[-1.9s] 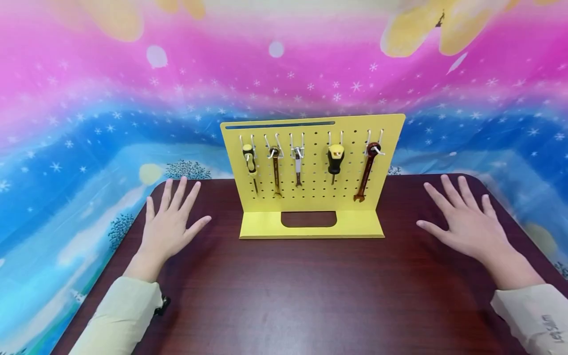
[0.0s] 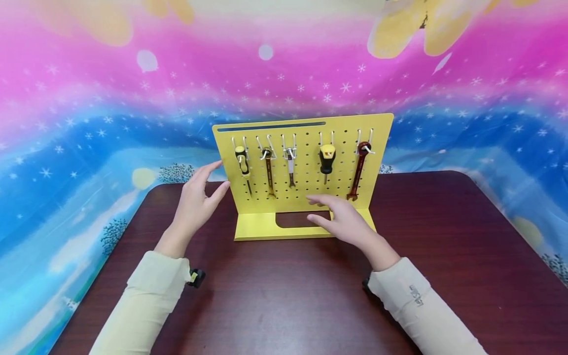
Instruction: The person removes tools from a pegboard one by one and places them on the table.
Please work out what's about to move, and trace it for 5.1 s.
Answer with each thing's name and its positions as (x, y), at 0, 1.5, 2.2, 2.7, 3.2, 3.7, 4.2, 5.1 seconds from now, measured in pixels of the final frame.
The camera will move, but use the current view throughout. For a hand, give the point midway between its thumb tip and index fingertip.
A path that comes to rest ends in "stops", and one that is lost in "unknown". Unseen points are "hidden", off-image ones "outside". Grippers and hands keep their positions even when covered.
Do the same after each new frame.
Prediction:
left hand: (227, 172) (244, 166) (245, 166) (246, 166) (246, 166) (246, 169) (245, 170) (247, 174)
right hand: (311, 207) (259, 192) (254, 192) (253, 194) (252, 195) (252, 197) (251, 199) (253, 203)

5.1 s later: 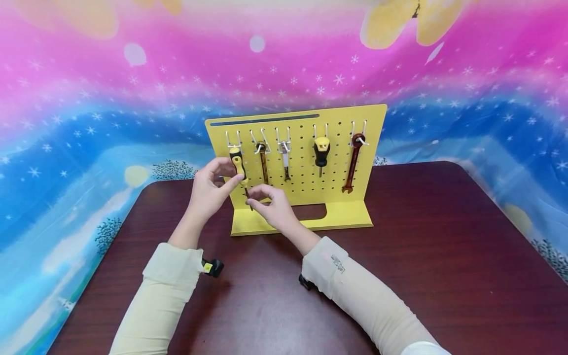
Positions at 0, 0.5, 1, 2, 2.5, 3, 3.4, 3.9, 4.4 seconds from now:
long yellow and black screwdriver: (242, 177) (245, 176) (253, 178) (269, 179) (282, 182) (298, 184) (317, 188) (333, 192) (355, 198)
left hand: (242, 170) (244, 168) (251, 169) (268, 171) (281, 173) (295, 169) (314, 173) (331, 175) (353, 180)
right hand: (249, 198) (251, 197) (260, 199) (278, 202) (291, 205) (307, 208) (324, 212) (343, 216) (365, 223)

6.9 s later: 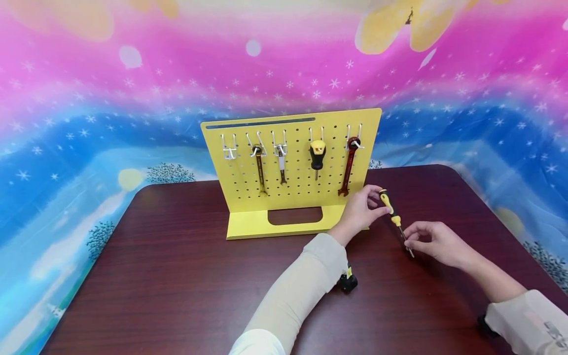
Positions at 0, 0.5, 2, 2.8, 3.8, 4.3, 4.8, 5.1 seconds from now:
long yellow and black screwdriver: (395, 219) (391, 222) (387, 229) stops
left hand: (391, 200) (386, 203) (382, 213) (379, 203) (321, 185) (282, 188) (258, 177) (255, 171)
right hand: (409, 241) (405, 244) (400, 249) (399, 239) (366, 217) (340, 213) (310, 206) (294, 200)

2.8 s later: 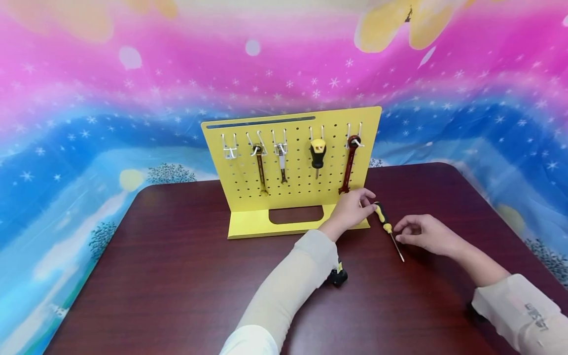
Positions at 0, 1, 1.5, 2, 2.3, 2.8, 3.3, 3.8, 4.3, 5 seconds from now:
gold combination wrench: (261, 169) (261, 169) (261, 169) (261, 169) (261, 169) (261, 169) (262, 172) (259, 176) (261, 178) (260, 183)
left hand: (380, 202) (322, 184) (283, 187) (259, 176) (255, 170) (259, 167) (262, 168) (262, 169) (263, 171) (262, 176)
right hand: (400, 237) (367, 215) (341, 211) (310, 205) (295, 199) (276, 191) (270, 190) (265, 194) (266, 196) (266, 202)

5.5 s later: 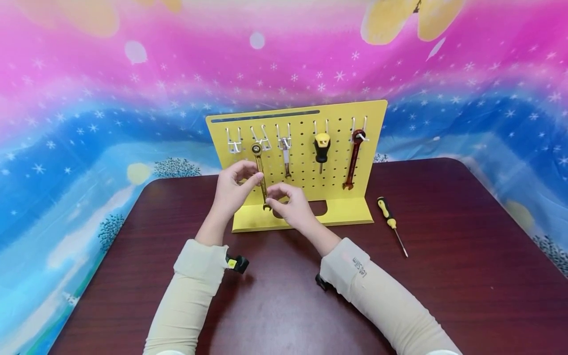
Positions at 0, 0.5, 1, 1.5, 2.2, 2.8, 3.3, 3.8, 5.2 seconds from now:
gold combination wrench: (262, 177) (266, 179) (276, 180) (291, 182) (314, 187) (349, 194) (368, 200) (380, 206) (407, 215)
left hand: (264, 171) (269, 172) (279, 176) (294, 175) (317, 179) (352, 188) (370, 189) (378, 184) (401, 190)
right hand: (268, 196) (273, 197) (285, 200) (299, 203) (321, 207) (356, 217) (377, 222) (391, 229) (419, 231)

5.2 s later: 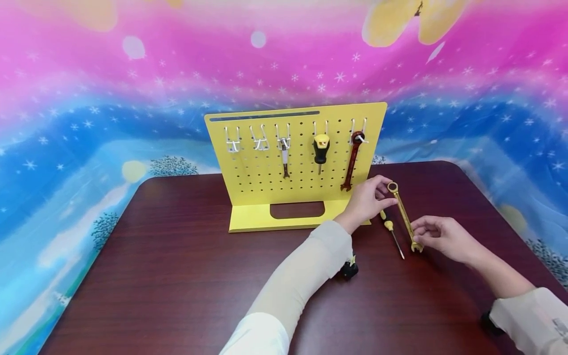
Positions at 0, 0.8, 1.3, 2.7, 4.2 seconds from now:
left hand: (399, 192) (396, 197) (397, 203) (379, 189) (280, 165)
right hand: (416, 234) (414, 235) (414, 238) (406, 223) (320, 194)

